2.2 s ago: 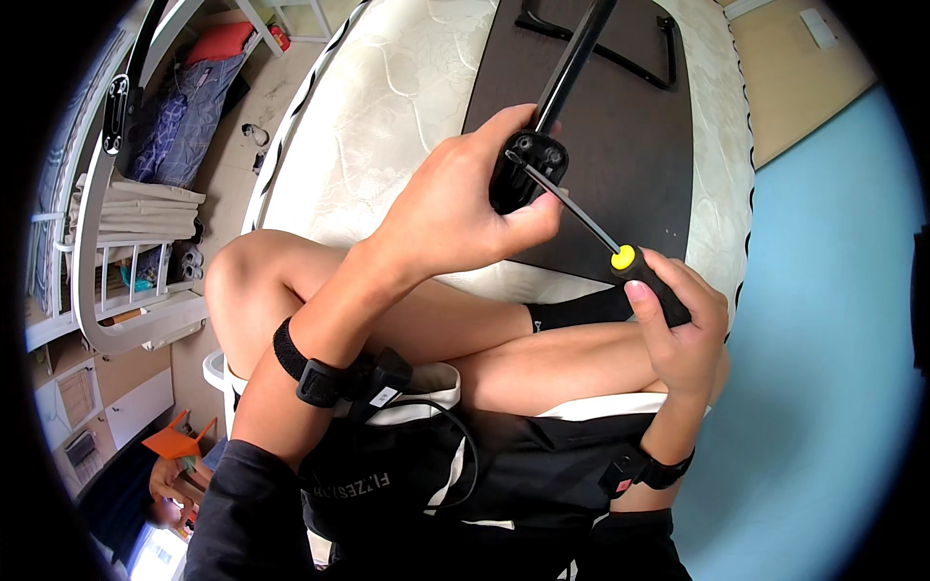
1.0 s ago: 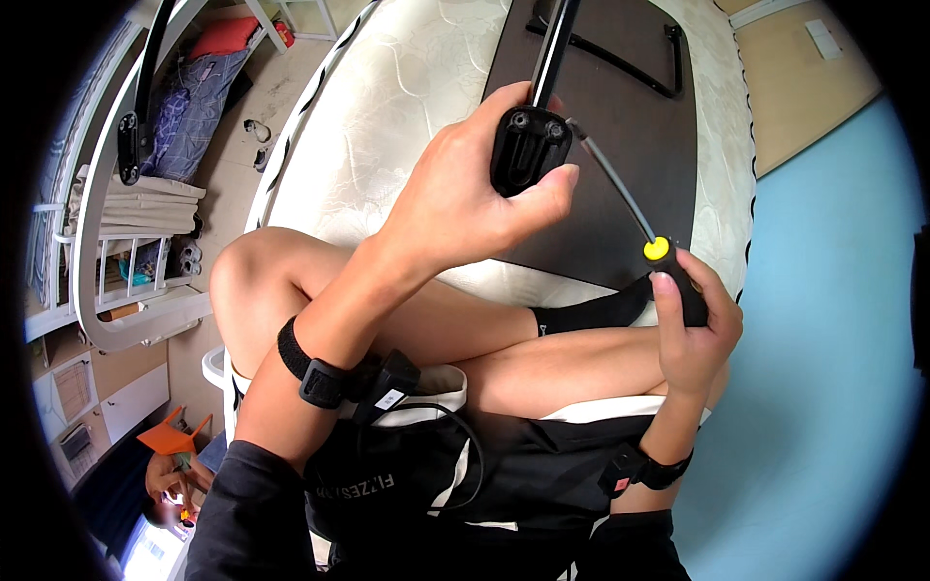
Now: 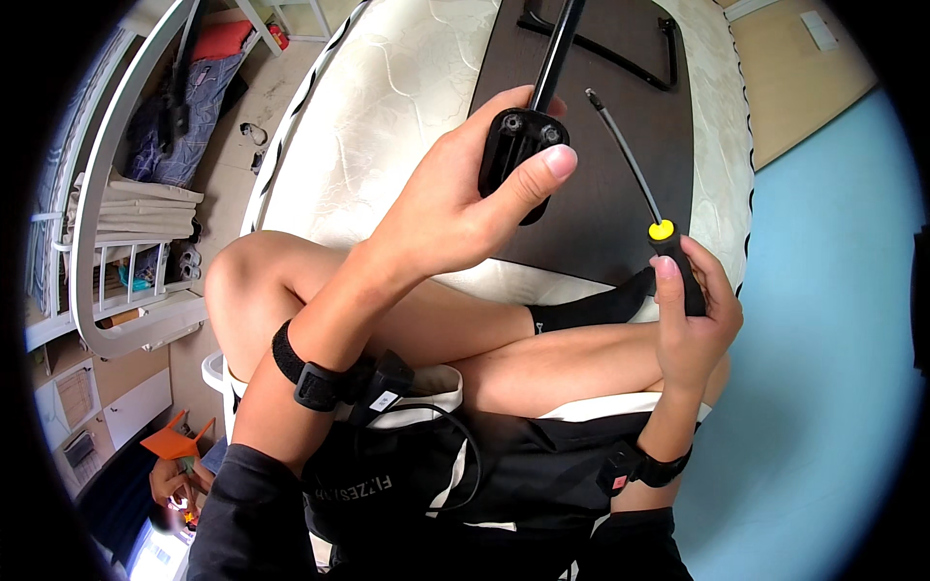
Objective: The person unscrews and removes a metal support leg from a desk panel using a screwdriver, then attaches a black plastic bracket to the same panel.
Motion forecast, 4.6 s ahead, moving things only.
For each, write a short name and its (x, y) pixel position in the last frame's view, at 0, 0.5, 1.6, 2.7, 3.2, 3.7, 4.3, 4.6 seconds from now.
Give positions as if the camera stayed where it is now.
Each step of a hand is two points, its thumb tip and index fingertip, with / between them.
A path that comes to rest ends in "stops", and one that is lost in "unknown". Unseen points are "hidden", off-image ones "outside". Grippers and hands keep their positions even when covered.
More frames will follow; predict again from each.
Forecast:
black and yellow screwdriver: (660, 227) (709, 231) (703, 230) (690, 230) (683, 229) (680, 229) (673, 228) (672, 228)
black U-shaped metal leg: (558, 51) (606, 69) (620, 5) (503, 11) (509, 11) (523, 20) stops
left hand: (582, 160)/(564, 113) (582, 173)/(571, 144) (568, 159)/(569, 180) (545, 148)/(571, 141) (550, 147)/(580, 134) (558, 244)/(618, 154) (558, 233)/(603, 154) (566, 231)/(602, 149)
right hand: (658, 263)/(675, 244) (691, 265)/(704, 245) (692, 263)/(704, 241) (681, 264)/(695, 244) (676, 264)/(690, 244) (675, 263)/(687, 244) (669, 264)/(684, 242) (667, 264)/(682, 242)

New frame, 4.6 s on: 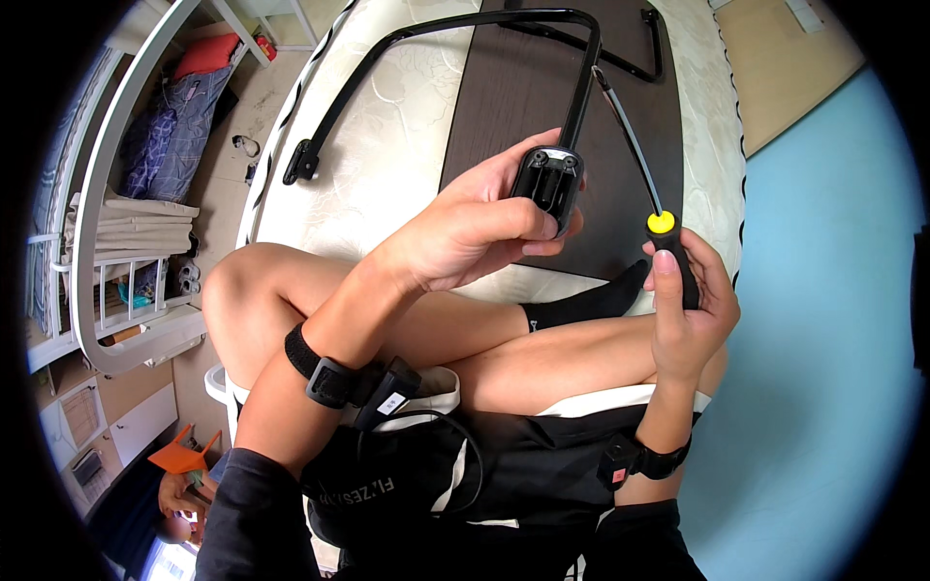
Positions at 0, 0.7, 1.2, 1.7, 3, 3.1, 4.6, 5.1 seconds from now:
black and yellow screwdriver: (660, 219) (659, 219) (657, 220) (658, 221) (659, 219) (660, 218) (729, 269) (731, 286)
black U-shaped metal leg: (491, 17) (486, 15) (499, 20) (518, 27) (514, 40) (514, 40) (767, 134) (792, 145)
left hand: (548, 228)/(584, 144) (556, 230)/(586, 140) (536, 244)/(596, 145) (512, 241)/(613, 182) (586, 207)/(599, 195) (594, 217)/(594, 205) (536, 252)/(583, 225) (567, 246)/(542, 211)
right hand: (656, 256)/(671, 233) (656, 255)/(671, 232) (656, 256)/(669, 233) (655, 256)/(670, 234) (654, 256)/(668, 233) (656, 255)/(669, 232) (747, 240)/(731, 234) (769, 259)/(751, 265)

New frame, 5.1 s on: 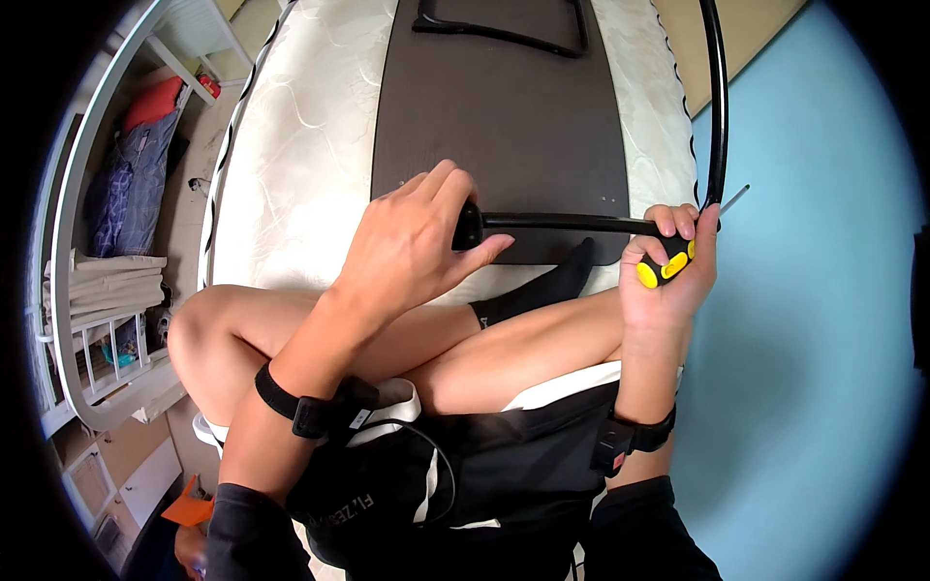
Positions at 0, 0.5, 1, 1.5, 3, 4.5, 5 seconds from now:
black and yellow screwdriver: (680, 248) (670, 249) (660, 258) (642, 255) (680, 246) (692, 249) (690, 255)
black U-shaped metal leg: (719, 87) (688, 78) (684, 105) (656, 111) (693, 111) (710, 164) (712, 168)
left hand: (493, 238)/(460, 208) (498, 239)/(461, 211) (468, 245)/(441, 229) (378, 204)/(412, 192) (245, 84)/(241, 51) unknown
right hand: (718, 213)/(699, 223) (705, 201)/(688, 218) (694, 200)/(682, 226) (665, 195)/(658, 222) (708, 204)/(697, 218) (708, 204)/(697, 229) (708, 211)/(698, 235)

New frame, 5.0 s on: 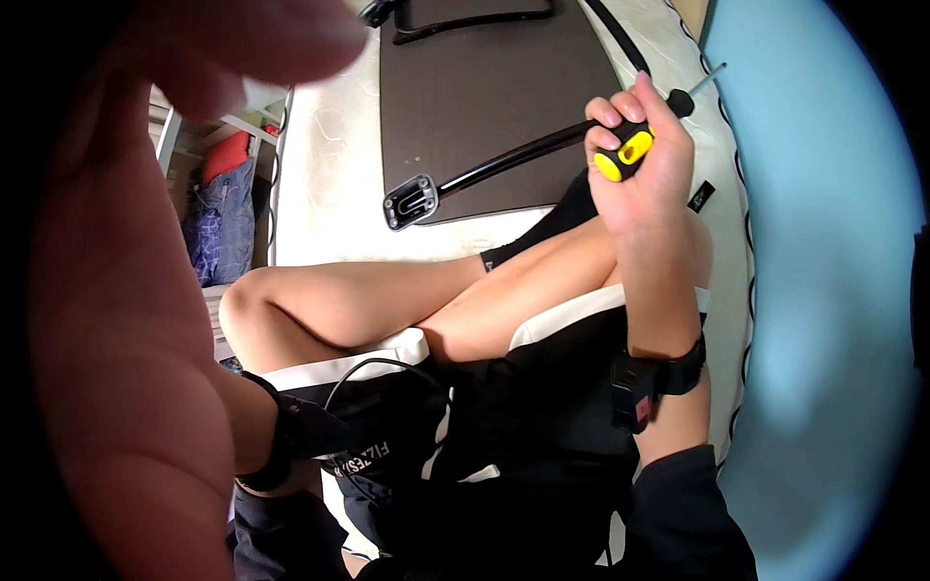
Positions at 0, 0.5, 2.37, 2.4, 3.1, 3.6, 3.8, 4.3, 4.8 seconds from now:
black and yellow screwdriver: (648, 134) (669, 101) (781, 312) (779, 311) (771, 299) (775, 305) (774, 306) (751, 364) (727, 378)
black U-shaped metal leg: (615, 32) (563, 6) (795, 239) (792, 237) (773, 238) (777, 245) stops
dark brown desk panel: (487, 76) (487, 76) (487, 76) (487, 76) (487, 76) (487, 76) (487, 76) (505, 83) (487, 77)
left hand: (235, 479)/outside (392, 213)/(398, 169) (427, 230)/(428, 246) (427, 231)/(428, 246) (432, 224)/(430, 238) (430, 217)/(430, 225) (435, 219)/(433, 223) (489, 237)/(503, 174) (451, 209)/(471, 152)
right hand: (644, 79)/(644, 107) (636, 70)/(620, 107) (767, 325)/(783, 316) (765, 323)/(782, 315) (757, 316)/(772, 311) (758, 322)/(773, 317) (759, 323)/(773, 319) (742, 365)/(748, 374) (717, 381)/(719, 388)

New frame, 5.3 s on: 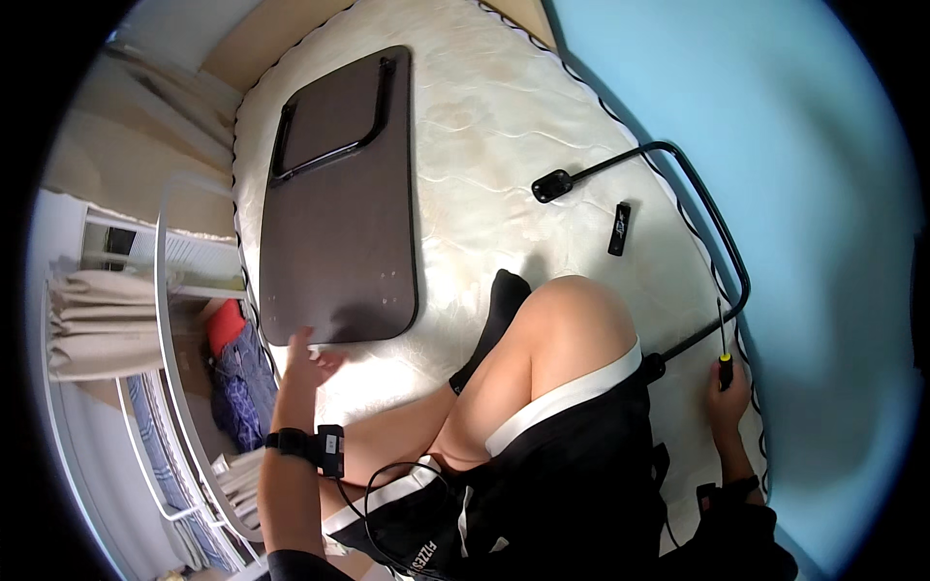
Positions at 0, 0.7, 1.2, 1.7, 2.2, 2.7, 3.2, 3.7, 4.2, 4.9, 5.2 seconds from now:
black and yellow screwdriver: (725, 356) (732, 351) (701, 290) (374, 344) (342, 324) (329, 330) (395, 235) (404, 234) (408, 257) (400, 261) (382, 268)
dark brown desk panel: (341, 192) (323, 206) (211, 441) (171, 502) (105, 411) (125, 293) (185, 199) (252, 174) (347, 178) (378, 187) (368, 186)
black U-shaped metal leg: (328, 155) (328, 155) (253, 281) (242, 371) (231, 296) (225, 250) (267, 200) (284, 178) (331, 168) (356, 165) (341, 161)
left hand: (310, 329)/(316, 342) (336, 324)/(335, 319) (222, 531)/(221, 515) unknown
right hand: (718, 362)/(723, 373) (719, 362)/(725, 371) (674, 325)/(670, 330) (377, 384)/(384, 358) (337, 363)/(351, 346) (338, 366)/(331, 334) (373, 263)/(385, 262) (379, 259)/(387, 262) (384, 281)/(389, 289) (377, 289)/(386, 298) (365, 299)/(377, 303)

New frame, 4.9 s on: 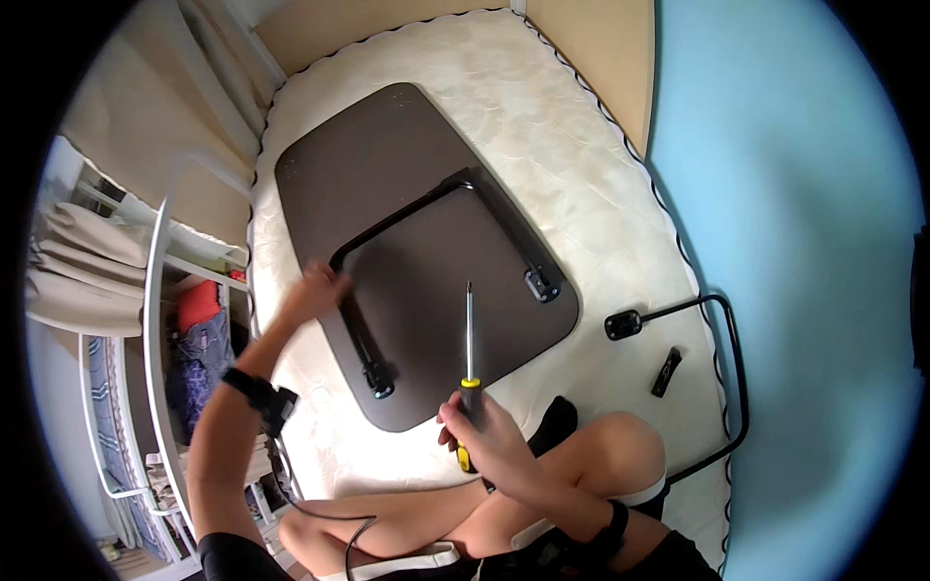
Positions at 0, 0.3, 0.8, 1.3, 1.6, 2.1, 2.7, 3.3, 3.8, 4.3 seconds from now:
black and yellow screwdriver: (471, 382) (450, 386) (458, 389) (469, 377) (441, 411) (499, 442) (436, 455) (431, 461) (434, 550) outside
dark brown desk panel: (418, 247) (412, 246) (388, 275) (384, 286) (384, 300) stops
black U-shaped metal leg: (400, 215) (395, 214) (383, 262) (378, 289) (341, 369) (356, 323) (373, 287) (350, 268) (388, 419) (398, 508)
left hand: (342, 280)/(324, 277) (372, 348)/(347, 330) (322, 392)/(307, 378) (340, 408)/(319, 389) (371, 442)/(371, 418) (331, 426)/(323, 415) (314, 370)/(305, 363) (266, 327)/(270, 351) (284, 437)/(288, 426) (367, 525)/(335, 508)
right hand: (444, 410)/(448, 416) (429, 418)/(435, 419) (434, 419)/(438, 421) (452, 426)/(458, 404) (492, 458)/(497, 401) (588, 456)/(574, 411) (468, 400)/(466, 407) (433, 414)/(434, 415) (431, 562)/(423, 543) unknown

